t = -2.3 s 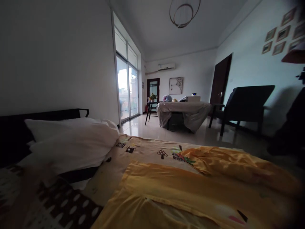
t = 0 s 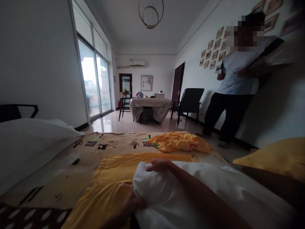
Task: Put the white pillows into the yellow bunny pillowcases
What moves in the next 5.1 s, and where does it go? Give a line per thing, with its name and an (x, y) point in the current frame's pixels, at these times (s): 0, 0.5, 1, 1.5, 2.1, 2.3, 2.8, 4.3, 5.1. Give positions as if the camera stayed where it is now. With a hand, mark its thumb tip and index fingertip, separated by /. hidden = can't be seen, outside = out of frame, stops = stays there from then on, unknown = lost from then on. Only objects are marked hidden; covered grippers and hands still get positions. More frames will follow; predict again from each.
white pillow with dark stripe: (205, 194) (232, 215) (232, 219) (224, 201) (216, 196) (217, 196) (223, 200) (220, 152) (201, 173)
yellow bunny pillowcase: (112, 188) (112, 188) (112, 188) (112, 188) (112, 188) (112, 188) (112, 188) (140, 203) (119, 189)
left hand: (145, 203)/(146, 184) (136, 202)/(137, 207) unknown
right hand: (146, 168)/(152, 169) outside outside/(162, 221) (177, 188)/(164, 174) (177, 201)/(161, 192) (176, 188)/(165, 187) (173, 192)/(164, 176) (192, 158)/(190, 145) (155, 174)/(158, 169)

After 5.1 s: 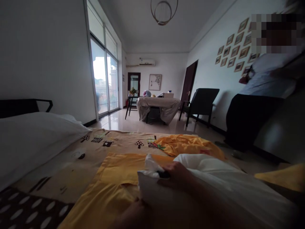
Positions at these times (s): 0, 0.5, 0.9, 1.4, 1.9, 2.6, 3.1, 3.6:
white pillow with dark stripe: (212, 184) (205, 182) (202, 180) (202, 173) (213, 190) (200, 183) (200, 182) hidden
yellow bunny pillowcase: (119, 191) (120, 181) (121, 178) (113, 179) (110, 207) (121, 213) (123, 201) (128, 200)
left hand: (150, 221)/(152, 222) (141, 187)/(144, 183) (145, 162)/(144, 163) (134, 180)/(137, 180) outside/(160, 222) (130, 180)/(123, 185) (131, 172)/(134, 164) (153, 162)/(156, 159)
right hand: (159, 180)/(162, 174) (160, 188)/(152, 171) (150, 193)/(150, 188) (143, 171)/(145, 166) (146, 169)/(149, 164) (140, 177)/(141, 168) (140, 187)/(139, 170) unknown

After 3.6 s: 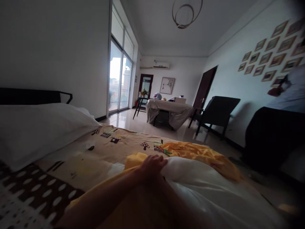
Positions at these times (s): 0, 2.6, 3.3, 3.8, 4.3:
yellow bunny pillowcase: (131, 197) (135, 210) (143, 213) (132, 206) (137, 202)

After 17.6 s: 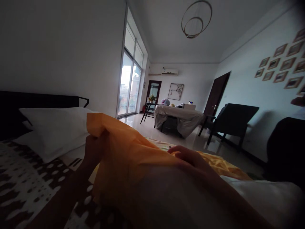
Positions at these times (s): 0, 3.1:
white pillow with dark stripe: (195, 200) (213, 195)
yellow bunny pillowcase: (126, 162) (121, 166)
left hand: (109, 129)/(107, 138) (114, 111)/(110, 114)
right hand: (173, 162)/(167, 156) (213, 154)/(214, 157)

